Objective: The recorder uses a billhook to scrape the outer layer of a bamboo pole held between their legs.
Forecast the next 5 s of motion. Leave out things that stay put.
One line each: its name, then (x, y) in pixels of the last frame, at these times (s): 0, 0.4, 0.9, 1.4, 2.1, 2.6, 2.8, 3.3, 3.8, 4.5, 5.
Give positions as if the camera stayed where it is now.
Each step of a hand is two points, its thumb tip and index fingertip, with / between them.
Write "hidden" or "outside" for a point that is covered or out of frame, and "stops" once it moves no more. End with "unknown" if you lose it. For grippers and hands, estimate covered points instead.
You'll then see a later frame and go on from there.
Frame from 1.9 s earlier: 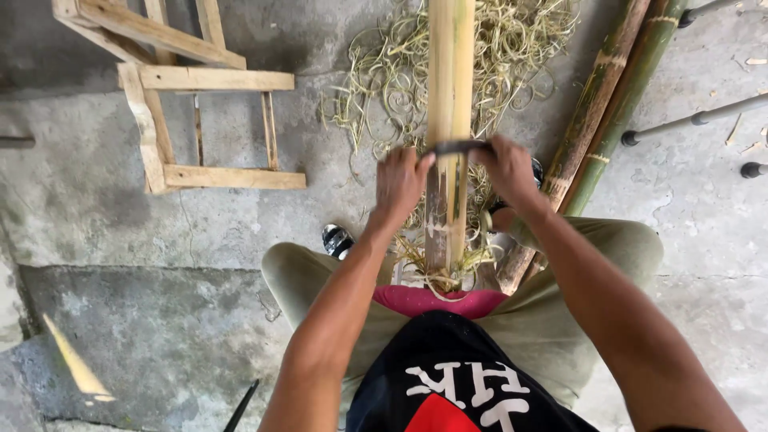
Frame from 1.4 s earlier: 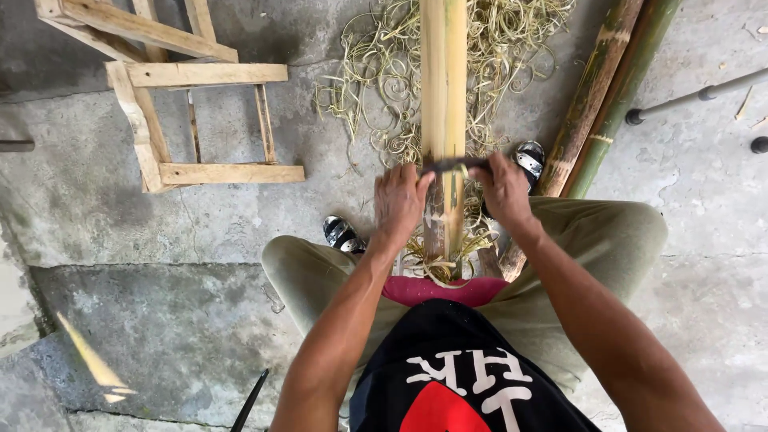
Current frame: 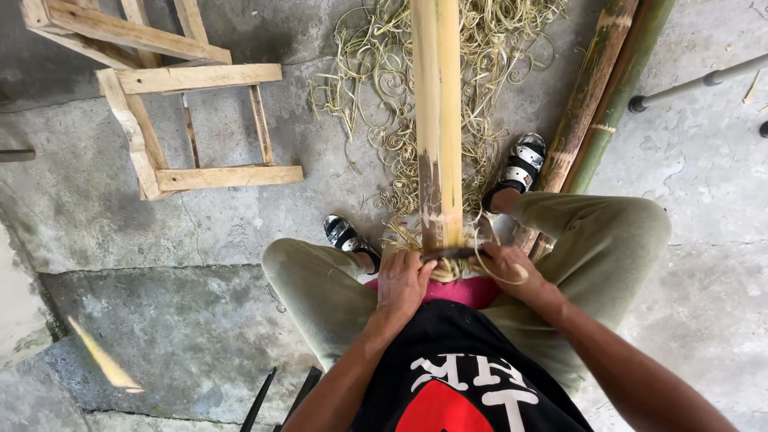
curved billhook: (449, 253) (447, 98) (452, 200) (453, 99) (458, 253) (453, 201) (457, 239) (446, 124) (440, 232) (447, 212) (439, 118)
left hand: (434, 257)/(416, 255) (427, 115)/(413, 123) (434, 215)/(419, 220) (436, 117)/(421, 125) (448, 258)/(430, 254) (435, 215)/(419, 214) (436, 247)/(420, 250) (430, 129)/(418, 132) (424, 238)/(412, 242) (429, 218)/(418, 214) (425, 128)/(414, 131)
right hand: (476, 255)/(479, 250) (468, 106)/(481, 107) (475, 199)/(483, 202) (475, 106)/(487, 108) (487, 262)/(482, 259) (477, 203)/(491, 207) (480, 245)/(491, 249) (472, 125)/(495, 131) (469, 238)/(484, 243) (472, 215)/(491, 221) (469, 115)/(486, 121)

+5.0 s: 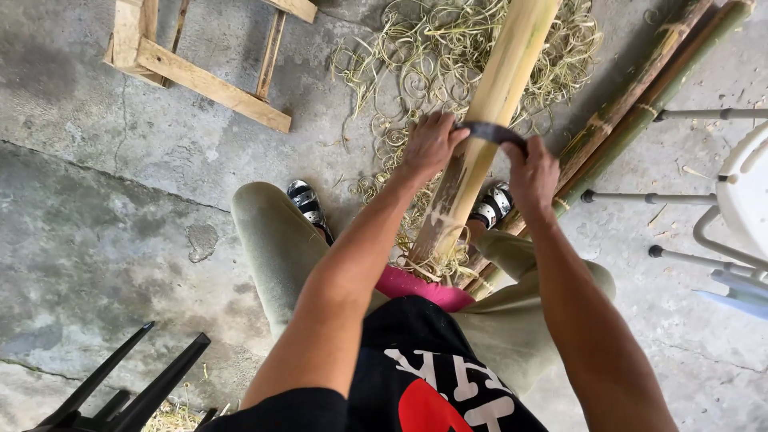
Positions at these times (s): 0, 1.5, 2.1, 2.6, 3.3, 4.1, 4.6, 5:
curved billhook: (482, 130) (432, 226) (498, 109) (456, 216) (499, 110) (454, 228) (436, 261) (352, 136)
pale scraped bamboo pole: (493, 110) (493, 110) (493, 110) (493, 110) (493, 110) (493, 110) (493, 110) (487, 145)
left hand: (467, 132)/(449, 130) (418, 229)/(404, 228) (485, 110)/(466, 104) (440, 216)/(426, 206) (481, 114)/(461, 115) (438, 230)/(422, 226) (424, 264)/(408, 257) (341, 178)/(340, 193)
right hand: (513, 140)/(521, 152) (457, 242)/(471, 255) (522, 122)/(536, 128) (479, 228)/(491, 243) (521, 123)/(536, 131) (477, 241)/(483, 248) (462, 271)/(471, 276) (455, 185)/(484, 186)

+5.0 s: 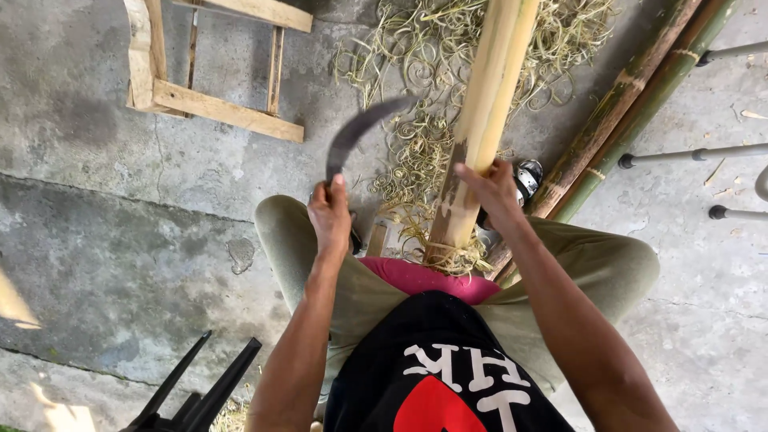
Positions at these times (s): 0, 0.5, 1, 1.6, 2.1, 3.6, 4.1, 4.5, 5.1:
curved billhook: (348, 136) (346, 140) (467, 124) (480, 155) (463, 200) (463, 167) (464, 150) (465, 147) (453, 166)
pale scraped bamboo pole: (485, 120) (481, 98) (477, 105) stops
left hand: (344, 178)/(346, 193) (339, 185)/(347, 204) (437, 133)/(423, 146) (467, 161)/(451, 158) (447, 203)/(430, 206) (446, 171)/(433, 168) (447, 154)/(432, 159) (447, 150)/(435, 147) (437, 170)/(423, 174)
right hand: (458, 167)/(490, 162) (455, 168)/(457, 153) (565, 102)/(576, 99) (501, 162)/(516, 170) (488, 210)/(487, 207) (492, 171)/(499, 182) (492, 157)/(500, 167) (487, 158)/(506, 166) (479, 174)/(488, 183)

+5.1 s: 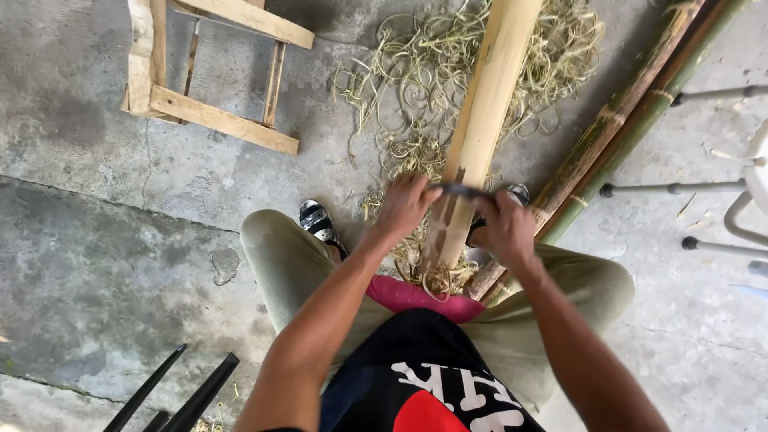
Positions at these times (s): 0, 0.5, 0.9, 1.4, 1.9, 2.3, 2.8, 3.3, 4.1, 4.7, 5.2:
curved billhook: (456, 188) (455, 202) (451, 204) (450, 218) (453, 215) (440, 238) (482, 139) (438, 275) (465, 206) (370, 189) (270, 223)
left hand: (439, 191)/(426, 194) (440, 204)/(430, 191) (436, 212)/(428, 201) (434, 220)/(421, 219) (435, 221)/(423, 219) (428, 244)/(416, 238) (470, 145)/(454, 138) (426, 273)/(413, 259) (451, 213)/(438, 205) (351, 228)/(344, 226) (284, 247)/(270, 250)
right hand: (481, 197)/(489, 206) (482, 214)/(493, 225) (472, 216)/(490, 225) (471, 231)/(483, 237) (477, 223)/(486, 231) (470, 248)/(474, 252) (503, 145)/(518, 155) (459, 278)/(476, 281) (481, 217)/(496, 228) (488, 233)/(491, 240) (450, 265)/(466, 254)

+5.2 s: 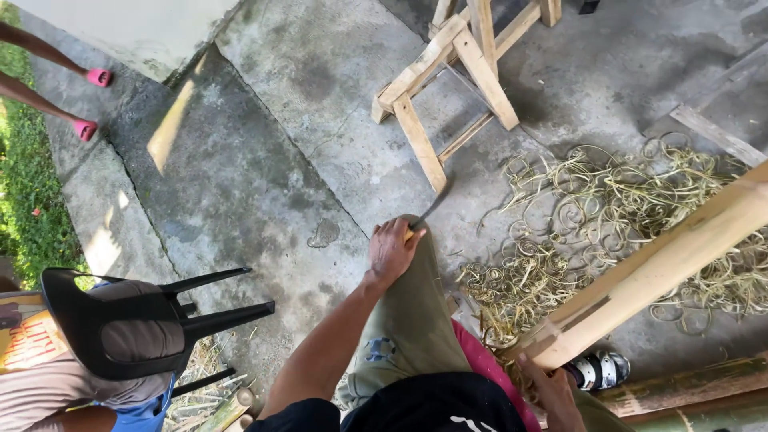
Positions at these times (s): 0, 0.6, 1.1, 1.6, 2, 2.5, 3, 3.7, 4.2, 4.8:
curved billhook: (432, 209) (446, 213) (444, 211) (447, 206) (447, 206) (448, 208) (446, 207) (452, 210) stops
pale scraped bamboo pole: (660, 264) (660, 264) (660, 264) (660, 264) (660, 264) (660, 264) (660, 264) (745, 230) (749, 226) (757, 221)
right hand: (526, 357)/(540, 361) (526, 389)/(521, 379) (537, 403)/(533, 392) (565, 431)/(555, 413) (502, 357)/(523, 333) (479, 343)/(479, 343) (470, 337)/(475, 339) (548, 299)/(592, 283) (559, 314)/(608, 338) (560, 311)/(607, 339)

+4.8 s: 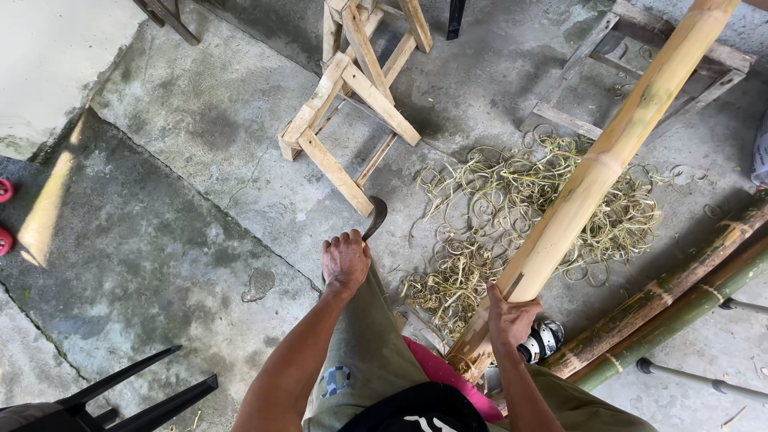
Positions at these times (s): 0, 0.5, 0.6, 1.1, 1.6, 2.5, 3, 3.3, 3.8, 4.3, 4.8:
pale scraped bamboo pole: (598, 174) (595, 173) (594, 174) (593, 174) (597, 175) (596, 176) (599, 178) (604, 178) (626, 183) (675, 199) (737, 211)

